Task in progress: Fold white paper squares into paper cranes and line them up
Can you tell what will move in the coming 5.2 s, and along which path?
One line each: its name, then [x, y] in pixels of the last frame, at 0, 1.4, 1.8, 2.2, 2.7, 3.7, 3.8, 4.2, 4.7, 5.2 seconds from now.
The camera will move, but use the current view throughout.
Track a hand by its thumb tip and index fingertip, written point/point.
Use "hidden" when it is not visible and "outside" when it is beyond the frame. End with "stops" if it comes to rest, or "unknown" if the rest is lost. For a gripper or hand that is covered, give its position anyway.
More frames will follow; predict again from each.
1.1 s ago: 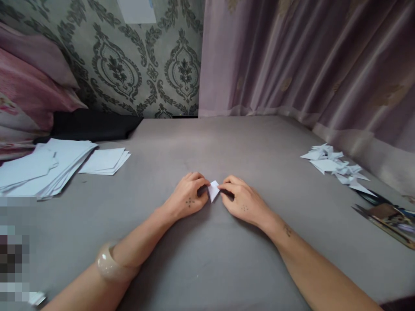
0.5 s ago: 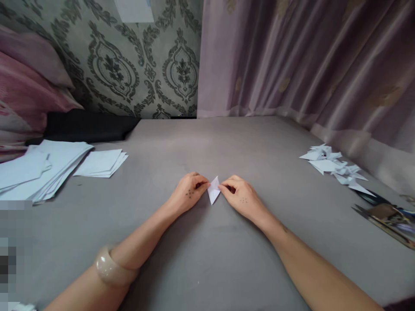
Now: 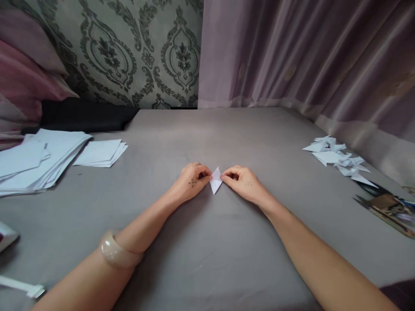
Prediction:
white paper partly folded into a crane: [216, 181] [216, 181] [216, 180] [215, 181] [221, 177] [227, 175] [228, 171] [226, 173] [218, 179] [220, 183]
left hand: [210, 177]/[212, 179] [209, 180]/[215, 183] [205, 183]/[212, 184] [210, 178]/[212, 177] [215, 172]/[213, 175] [219, 177]/[220, 175] [218, 174]/[217, 173] [219, 174]/[218, 172] [206, 176]/[213, 175] [213, 184]/[218, 182]
right hand: [223, 177]/[221, 180] [227, 181]/[216, 180] [234, 184]/[220, 183] [232, 183]/[220, 181] [225, 181]/[222, 167] [226, 178]/[226, 169] [224, 175]/[227, 166] [225, 175]/[221, 176] [227, 181]/[221, 184] [229, 187]/[223, 186]

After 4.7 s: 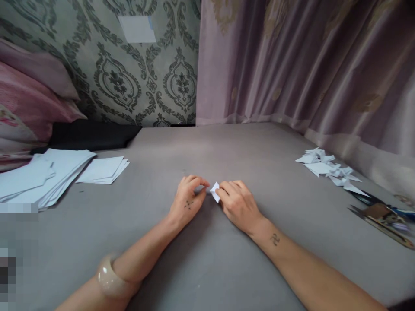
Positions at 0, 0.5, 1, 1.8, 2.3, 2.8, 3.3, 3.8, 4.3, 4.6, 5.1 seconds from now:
white paper partly folded into a crane: [215, 192] [217, 196] [218, 195] [218, 195] [217, 196] [217, 196] [220, 183] [220, 186] [215, 181] [217, 185] [222, 185]
left hand: [203, 189]/[209, 188] [210, 197]/[215, 195] [211, 190]/[212, 194] [208, 203]/[216, 202] [208, 201]/[212, 205] [216, 194]/[212, 192] [219, 187]/[215, 187] [220, 184]/[217, 175] [213, 178]/[217, 180] [218, 182]/[220, 187] [215, 179]/[224, 185]
right hand: [223, 194]/[218, 197] [226, 200]/[220, 199] [224, 191]/[223, 196] [228, 197]/[214, 192] [238, 200]/[223, 201] [232, 196]/[223, 196] [224, 193]/[219, 181] [224, 184]/[222, 185] [226, 184]/[222, 182] [225, 184]/[223, 186] [228, 180]/[225, 184]

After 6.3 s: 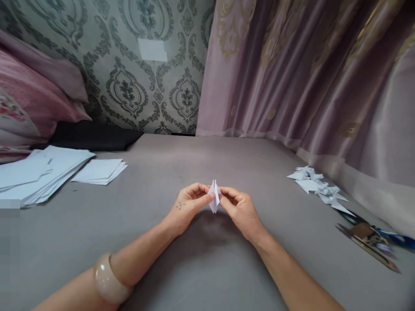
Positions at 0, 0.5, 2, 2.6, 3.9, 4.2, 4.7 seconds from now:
white paper partly folded into a crane: [214, 196] [213, 198] [209, 191] [207, 191] [208, 204] stops
left hand: [215, 194]/[211, 195] [216, 193]/[218, 191] [209, 187]/[208, 190] [208, 186]/[210, 188] [200, 206]/[206, 204] [202, 198]/[203, 202] [202, 198]/[202, 202]
right hand: [218, 195]/[211, 191] [215, 194]/[214, 189] [210, 198]/[209, 200] [212, 195]/[208, 200] [215, 208]/[209, 206] [214, 202]/[210, 205] [214, 200]/[213, 206]

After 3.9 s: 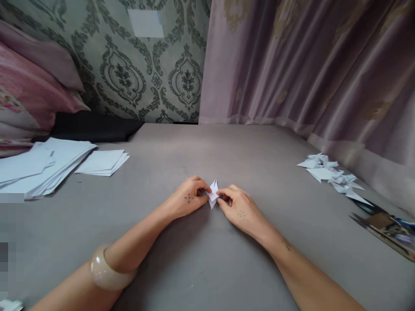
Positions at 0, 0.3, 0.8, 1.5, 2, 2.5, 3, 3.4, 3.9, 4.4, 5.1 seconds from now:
white paper partly folded into a crane: [213, 194] [213, 194] [213, 193] [214, 194] [215, 194] [215, 191] [218, 190] [222, 187] [219, 192] [214, 195] [213, 190]
left hand: [206, 196]/[212, 194] [207, 188]/[209, 192] [207, 189]/[207, 192] [203, 195]/[214, 198] [208, 197]/[214, 198] [218, 199]/[213, 198] [218, 189]/[215, 196] [220, 183]/[220, 184] [214, 187]/[213, 194] [208, 191]/[207, 195] [208, 192]/[208, 195]
right hand: [221, 199]/[215, 197] [220, 192]/[216, 195] [220, 191]/[219, 196] [224, 197]/[213, 193] [232, 199]/[219, 199] [227, 198]/[215, 194] [233, 191]/[222, 187] [229, 179]/[224, 183] [223, 187]/[222, 185] [222, 200]/[214, 194] [220, 193]/[218, 197]

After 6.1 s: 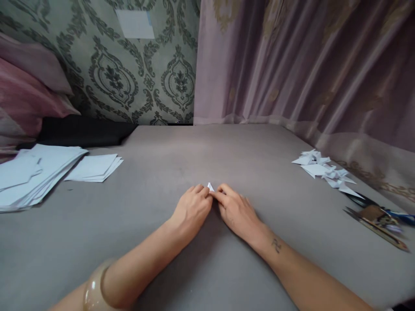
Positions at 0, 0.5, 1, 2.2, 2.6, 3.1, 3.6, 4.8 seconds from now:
white paper partly folded into a crane: [211, 189] [211, 192] [212, 191] [211, 196] [206, 195] stops
left hand: [207, 202]/[211, 206] [209, 198]/[208, 205] [205, 199]/[210, 198] [210, 193]/[211, 197] [206, 196]/[207, 193] [207, 192]/[204, 199] [208, 191]/[206, 200] [208, 191]/[212, 192]
right hand: [220, 199]/[210, 197] [228, 204]/[216, 200] [223, 193]/[217, 192] [217, 197]/[211, 191] [221, 190]/[218, 183] [216, 190]/[211, 189] [215, 193]/[209, 191] [210, 188]/[210, 191]

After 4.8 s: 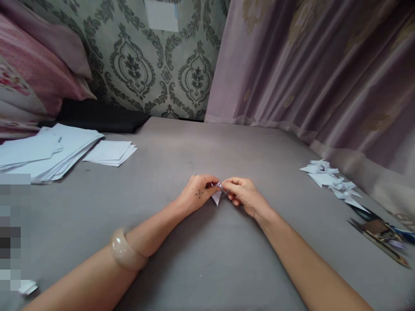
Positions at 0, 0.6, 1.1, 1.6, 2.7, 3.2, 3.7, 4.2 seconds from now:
white paper partly folded into a crane: [217, 193] [218, 192] [218, 193] [218, 194] [217, 185] [215, 182] [217, 186] [216, 187]
left hand: [220, 187]/[222, 189] [220, 187]/[221, 191] [221, 187]/[223, 191] [221, 186]/[223, 190] [212, 185]/[210, 188] [203, 178]/[210, 177] [209, 186]/[210, 181] [214, 185]/[216, 184]
right hand: [222, 185]/[221, 188] [221, 185]/[224, 190] [223, 187]/[226, 191] [223, 186]/[227, 191] [232, 180]/[227, 178] [226, 190]/[219, 190] [221, 190]/[220, 190] [223, 186]/[218, 185]

